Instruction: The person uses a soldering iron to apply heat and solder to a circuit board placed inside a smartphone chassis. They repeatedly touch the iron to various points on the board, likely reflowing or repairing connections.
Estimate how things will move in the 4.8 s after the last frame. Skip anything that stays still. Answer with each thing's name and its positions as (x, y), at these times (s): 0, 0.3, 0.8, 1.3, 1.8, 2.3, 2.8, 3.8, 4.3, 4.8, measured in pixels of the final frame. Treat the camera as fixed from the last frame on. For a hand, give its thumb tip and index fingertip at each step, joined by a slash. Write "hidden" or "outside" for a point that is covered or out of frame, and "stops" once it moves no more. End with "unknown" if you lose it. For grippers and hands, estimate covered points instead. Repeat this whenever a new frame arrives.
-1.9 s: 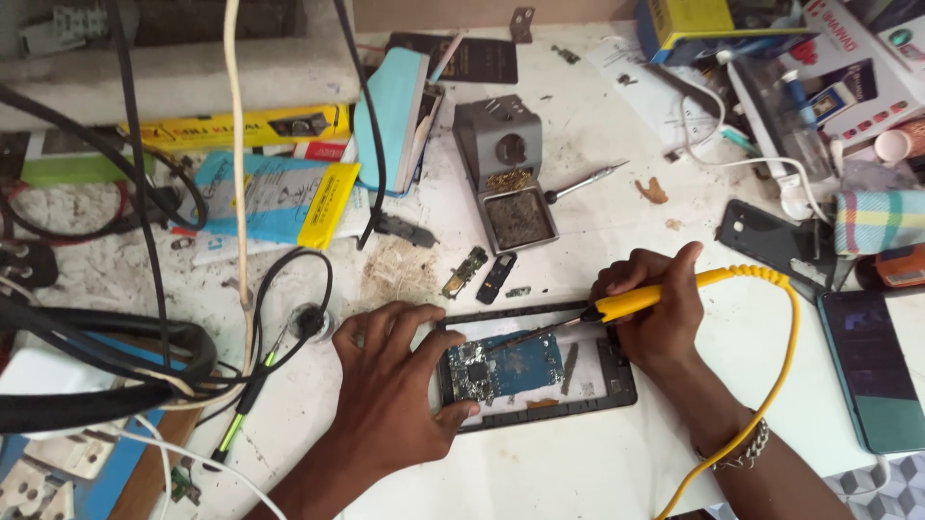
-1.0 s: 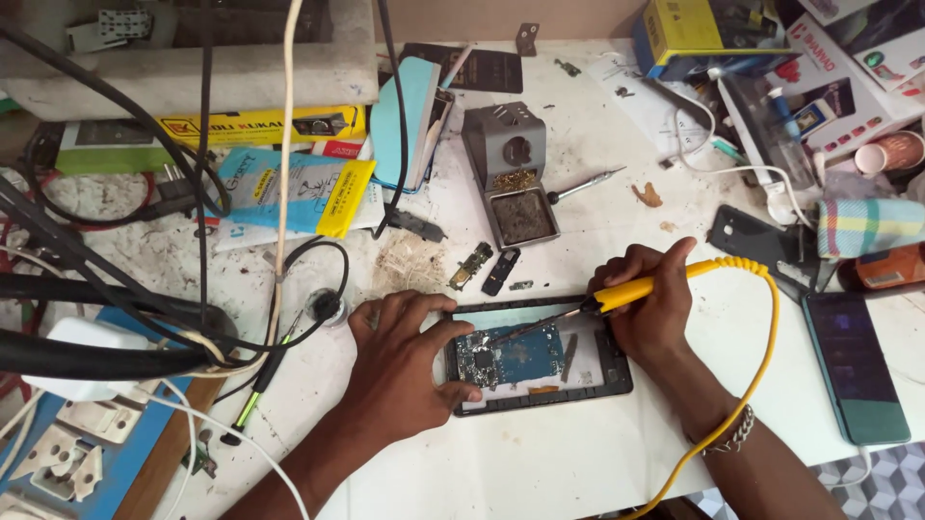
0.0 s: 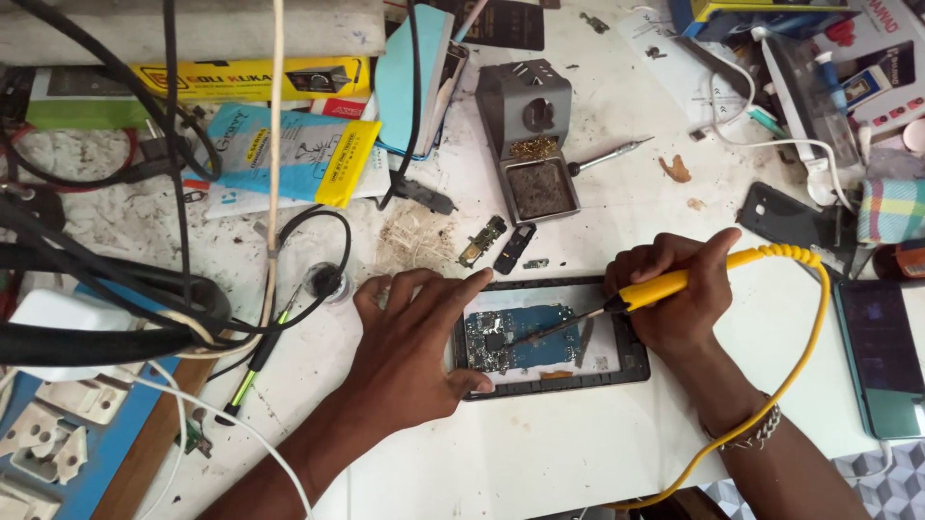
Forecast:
right hand: (749, 222)/(659, 279) (753, 227)/(664, 285) (757, 244)/(664, 295) (757, 256)/(669, 303) (756, 236)/(664, 293) (746, 241)/(657, 296) (713, 247)/(662, 303) (743, 254)/(660, 303) (753, 247)/(663, 300) (749, 249)/(661, 299)

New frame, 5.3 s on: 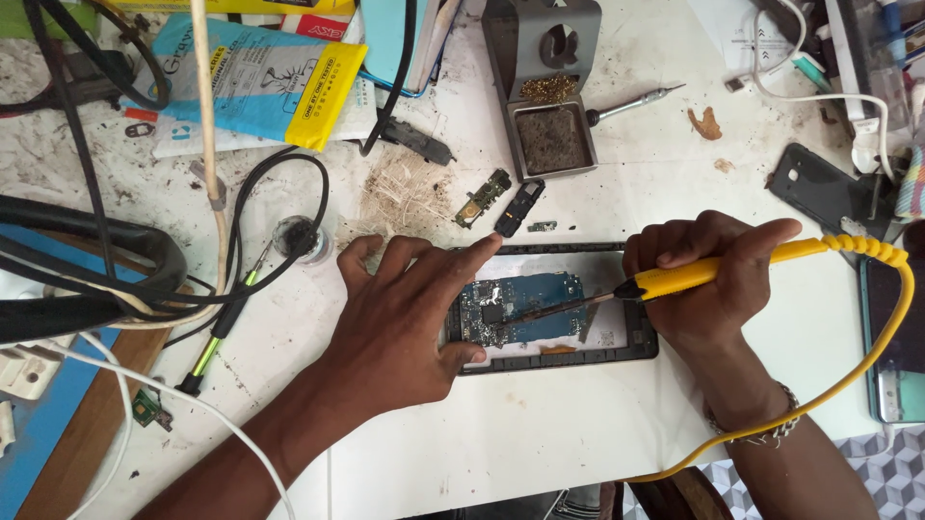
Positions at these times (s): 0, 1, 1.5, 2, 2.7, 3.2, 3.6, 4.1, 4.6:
left hand: (482, 364)/(491, 240) (479, 365)/(491, 242) (479, 365)/(491, 242) (477, 365)/(489, 243) (477, 365)/(491, 265) (476, 363)/(492, 266) (481, 368)/(484, 274) (482, 369)/(476, 286) (483, 367)/(476, 287)
right hand: (801, 230)/(690, 274) (816, 214)/(688, 266) (815, 225)/(698, 275) (810, 241)/(690, 281) (824, 269)/(696, 293) (822, 257)/(697, 286) (825, 222)/(706, 279) (811, 225)/(690, 275) (801, 239)/(690, 285)

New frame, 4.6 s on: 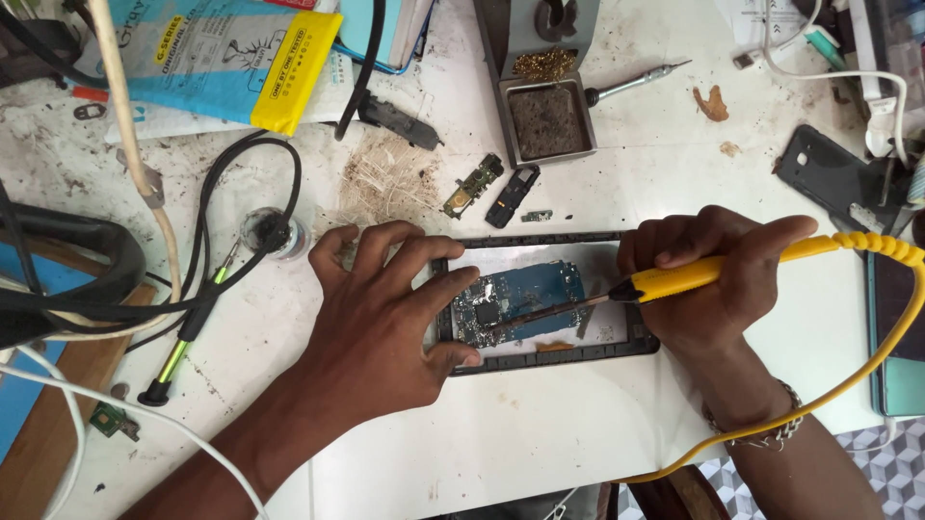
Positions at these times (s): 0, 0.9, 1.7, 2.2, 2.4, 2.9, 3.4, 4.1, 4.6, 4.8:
yellow soldering iron: (647, 285) (653, 272) (656, 274) (651, 281) (652, 279) (655, 280) (657, 279) (663, 308) (664, 308) (653, 290)
left hand: (475, 366)/(468, 281) (482, 365)/(478, 278) (483, 364)/(486, 253) (478, 363)/(487, 254) (482, 368)/(486, 256) (480, 368)/(480, 262) (480, 370)/(469, 275) (477, 371)/(464, 288) (478, 372)/(460, 282) (481, 373)/(462, 274)
right hand: (815, 231)/(694, 277) (797, 201)/(695, 256) (812, 212)/(694, 267) (807, 215)/(689, 272) (813, 216)/(692, 266) (810, 218)/(694, 271) (812, 219)/(698, 270) (848, 280)/(706, 306) (844, 279)/(705, 302) (827, 231)/(695, 282)

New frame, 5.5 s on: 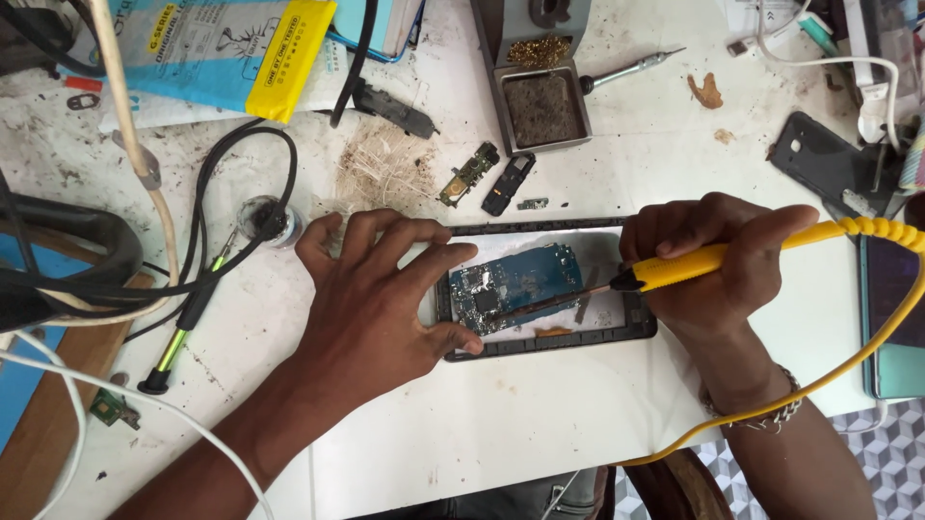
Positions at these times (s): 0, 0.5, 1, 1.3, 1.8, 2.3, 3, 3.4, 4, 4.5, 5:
yellow soldering iron: (647, 274) (648, 273) (647, 274) (641, 277) (641, 278) (649, 276) (651, 279) (651, 278) (664, 262) (667, 258) (671, 257)
left hand: (480, 356)/(467, 259) (483, 348)/(464, 259) (480, 346)/(462, 261) (483, 351)/(463, 262) (470, 350)/(465, 261) (463, 344)/(467, 263) (467, 343)/(463, 261) (471, 342)/(463, 261) (484, 339)/(468, 241) (485, 335)/(472, 257) (477, 323)/(476, 248)
right hand: (818, 218)/(690, 266) (819, 218)/(688, 263) (820, 217)/(685, 266) (811, 214)/(678, 265) (812, 224)/(676, 272) (804, 241)/(759, 186) (819, 233)/(684, 265) (819, 229)/(690, 278) (836, 214)/(702, 259) (847, 205)/(707, 253) (850, 216)/(714, 253)

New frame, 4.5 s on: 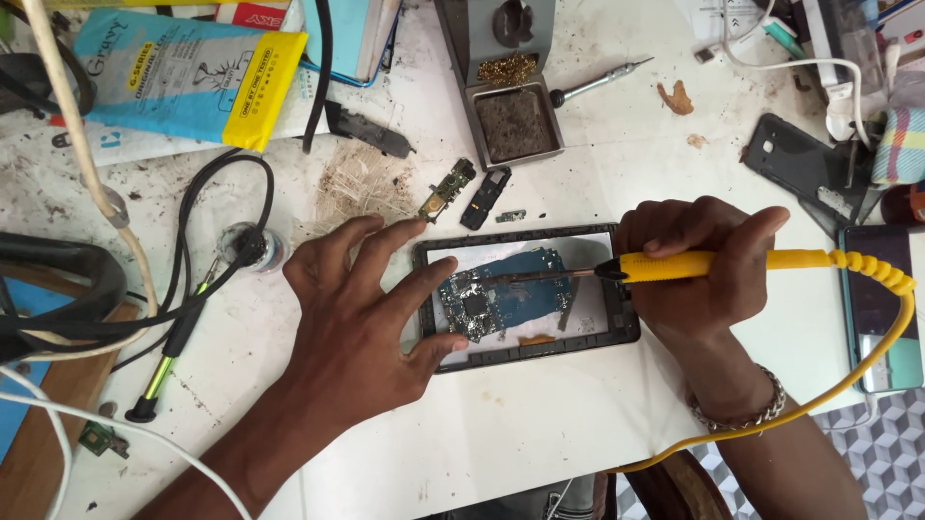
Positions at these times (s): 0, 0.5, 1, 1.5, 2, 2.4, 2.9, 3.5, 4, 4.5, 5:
left hand: (463, 350)/(447, 274) (455, 339)/(449, 265) (451, 349)/(456, 263) (454, 362)/(454, 243) stops
right hand: (800, 211)/(675, 261) (805, 221)/(683, 260) (791, 234)/(705, 224) (752, 247)/(753, 193) (766, 243)/(795, 181) (804, 216)/(693, 255) (801, 205)/(691, 260) (796, 202)/(692, 257) (791, 196)/(695, 255) stops

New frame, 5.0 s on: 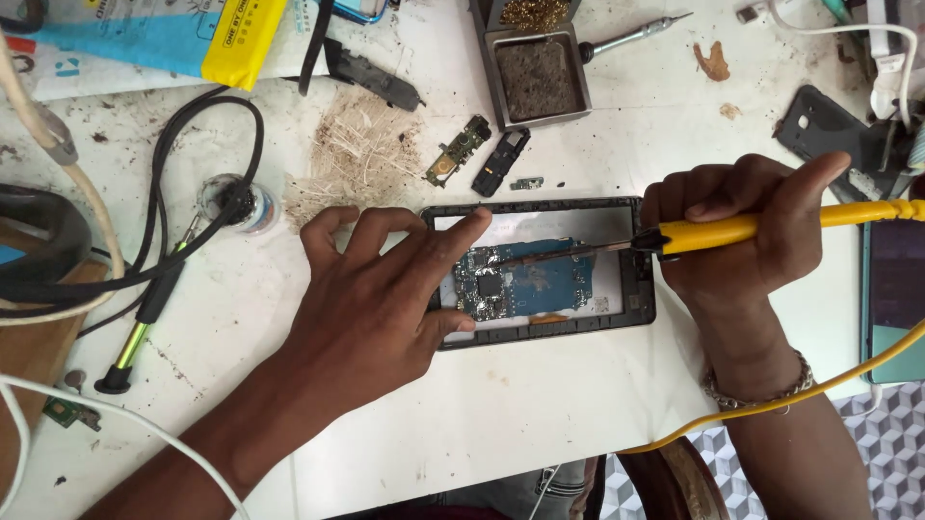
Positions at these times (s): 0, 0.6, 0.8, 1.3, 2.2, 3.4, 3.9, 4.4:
left hand: (469, 328)/(482, 213) (470, 331)/(487, 219) (472, 334)/(485, 216) (468, 331)/(481, 206) (481, 337)/(477, 222) (464, 331)/(449, 296) (476, 336)/(451, 289) (464, 340)/(459, 288)
right hand: (848, 173)/(728, 236) (823, 149)/(730, 229) (815, 143)/(727, 228) (785, 147)/(717, 223) (836, 167)/(741, 226) (843, 179)/(724, 218) (859, 171)/(736, 221) (862, 179)/(734, 224)

